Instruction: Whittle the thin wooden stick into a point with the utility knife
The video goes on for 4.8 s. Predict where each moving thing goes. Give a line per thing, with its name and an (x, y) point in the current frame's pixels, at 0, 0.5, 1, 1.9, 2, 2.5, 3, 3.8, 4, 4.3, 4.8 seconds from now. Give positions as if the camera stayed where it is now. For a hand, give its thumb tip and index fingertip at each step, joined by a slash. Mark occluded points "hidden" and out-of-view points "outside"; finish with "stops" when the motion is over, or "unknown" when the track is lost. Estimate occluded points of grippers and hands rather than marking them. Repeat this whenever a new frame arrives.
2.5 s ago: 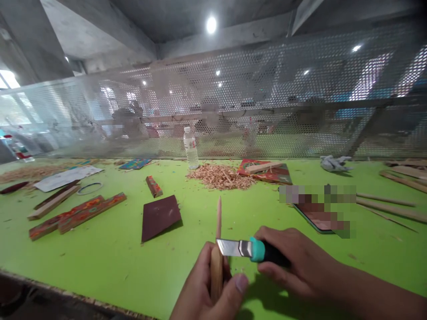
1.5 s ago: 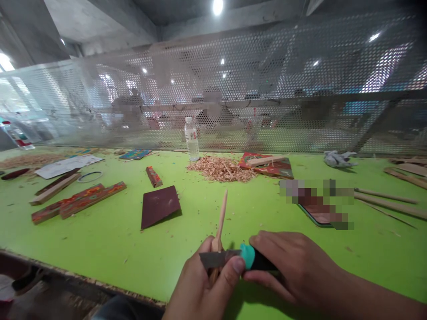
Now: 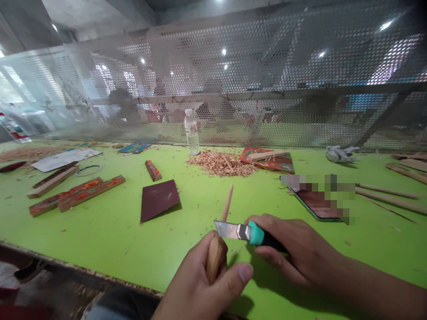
carved wooden stick: (218, 238) (219, 236) (218, 235) (222, 237) (222, 236) (219, 237) (237, 240) (222, 232) (220, 229) (224, 233) (222, 233)
black and teal utility knife: (254, 234) (248, 255) (248, 252) (248, 256) (248, 255) (258, 238) (267, 249) (262, 227) (259, 221) (253, 228) (251, 228)
left hand: (258, 264)/(241, 260) (256, 259)/(223, 272) (245, 249)/(228, 272) (252, 260)/(226, 272) (249, 255)/(226, 276) (246, 246)/(231, 271) (274, 283)/(241, 265) (243, 250)/(234, 244) (237, 246)/(230, 234) (243, 248)/(239, 258) (239, 243)/(236, 240)
right hand: (257, 248)/(246, 232) (259, 272)/(243, 248) (254, 264)/(242, 239) (258, 272)/(242, 250) (255, 269)/(242, 245) (258, 252)/(248, 235) (255, 255)/(246, 255) (249, 233)/(256, 241) (244, 232)/(253, 233) (248, 243)/(247, 235) (249, 239)/(243, 227)

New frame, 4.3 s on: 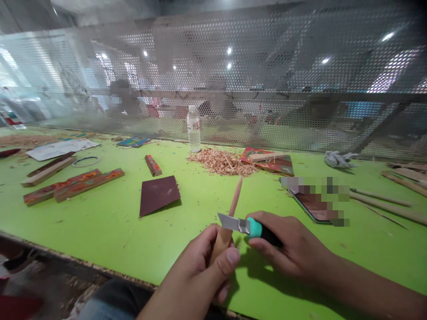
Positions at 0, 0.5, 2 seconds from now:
carved wooden stick: (225, 231) (223, 231) (205, 245)
black and teal utility knife: (254, 228) (252, 227) (256, 203)
left hand: (245, 246)/(239, 256) (241, 241)/(236, 238) (195, 210)/(194, 223)
right hand: (249, 241)/(247, 234) (251, 238)/(243, 226) (257, 212)/(244, 196)

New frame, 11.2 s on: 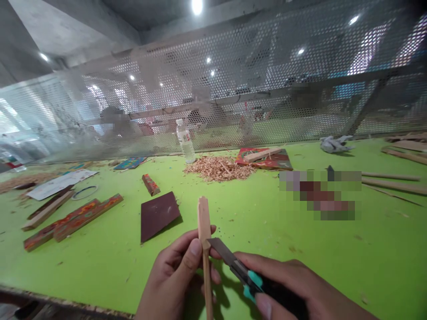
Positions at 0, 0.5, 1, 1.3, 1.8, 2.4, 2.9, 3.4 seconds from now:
carved wooden stick: (206, 259) (210, 259) (209, 258) (209, 253) stops
black and teal utility knife: hidden hidden (258, 258) (248, 246) (248, 252) (251, 255) stops
left hand: (205, 241)/(213, 239) (210, 244)/(218, 233) (224, 247)/(229, 241) (223, 244)/(229, 248) (227, 245)/(233, 248) (227, 248)/(227, 249) (219, 241)/(225, 252) (222, 246)/(226, 275)

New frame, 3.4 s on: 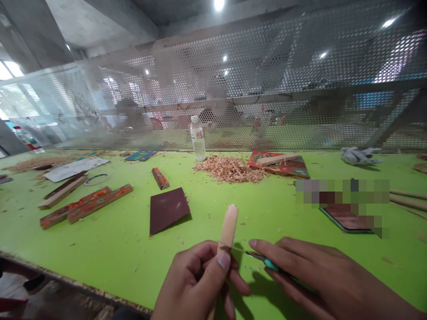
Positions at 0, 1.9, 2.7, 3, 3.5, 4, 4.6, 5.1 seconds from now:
black and teal utility knife: (271, 264) (272, 264) (277, 255) (278, 258) (273, 258) (271, 262) (270, 268) (276, 261)
left hand: (239, 249)/(238, 278) (236, 243)/(233, 262) (234, 248)/(238, 252) (234, 249)/(237, 246) (233, 251)/(238, 247) (231, 250)/(237, 246) (227, 253)/(235, 251) (227, 251)/(234, 240)
right hand: (281, 271)/(249, 250) (281, 272)/(251, 249) (277, 264)/(251, 240) (279, 267)/(248, 238) (272, 268)/(245, 243) (272, 268)/(240, 246) (268, 280)/(237, 252) (270, 266)/(244, 243)

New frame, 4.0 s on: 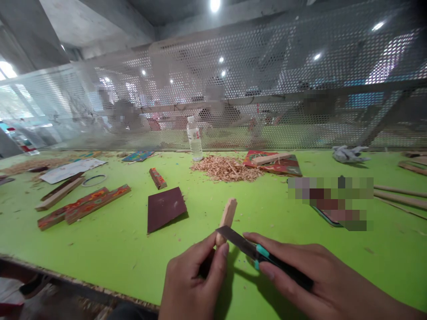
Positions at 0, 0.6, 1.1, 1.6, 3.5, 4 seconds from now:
carved wooden stick: (220, 245) (220, 244) (221, 244) (222, 245) (220, 244) (233, 249)
black and teal utility knife: (263, 254) (261, 260) (267, 253) (266, 257) hidden (280, 251)
left hand: (225, 244)/(231, 241) (222, 248)/(230, 246) (222, 246)/(229, 236) (221, 247)/(230, 239) (224, 244)/(230, 249) (230, 259)/(240, 247)
right hand: (264, 260)/(235, 241) (260, 271)/(231, 246) (261, 258)/(238, 238) (268, 263)/(240, 237) unknown

